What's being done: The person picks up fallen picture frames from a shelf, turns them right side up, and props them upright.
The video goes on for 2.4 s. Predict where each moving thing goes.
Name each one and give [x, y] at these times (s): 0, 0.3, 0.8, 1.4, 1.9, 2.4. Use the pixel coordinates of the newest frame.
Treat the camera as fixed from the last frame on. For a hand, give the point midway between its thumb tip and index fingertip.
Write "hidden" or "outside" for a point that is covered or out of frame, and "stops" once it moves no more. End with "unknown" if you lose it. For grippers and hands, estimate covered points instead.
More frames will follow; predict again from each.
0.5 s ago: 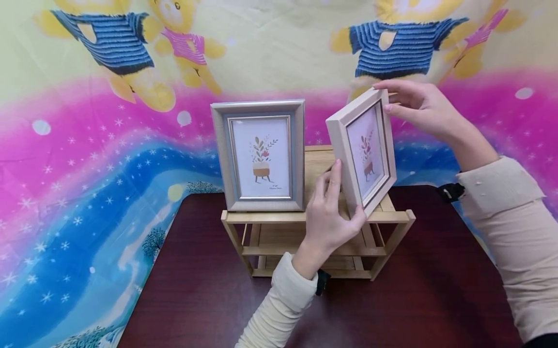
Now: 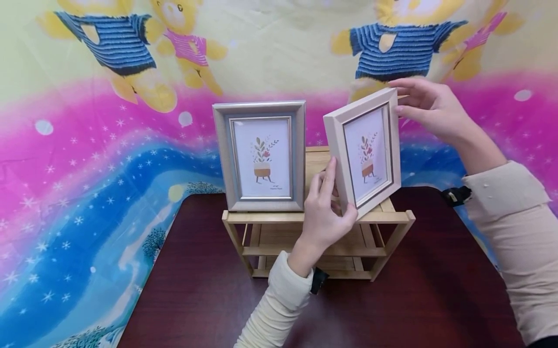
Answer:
left hand: [346, 181] [343, 181] [338, 177] [332, 174] [343, 186] [339, 188]
right hand: [395, 95] [402, 98] [413, 100] [421, 104] [422, 107] [420, 109]

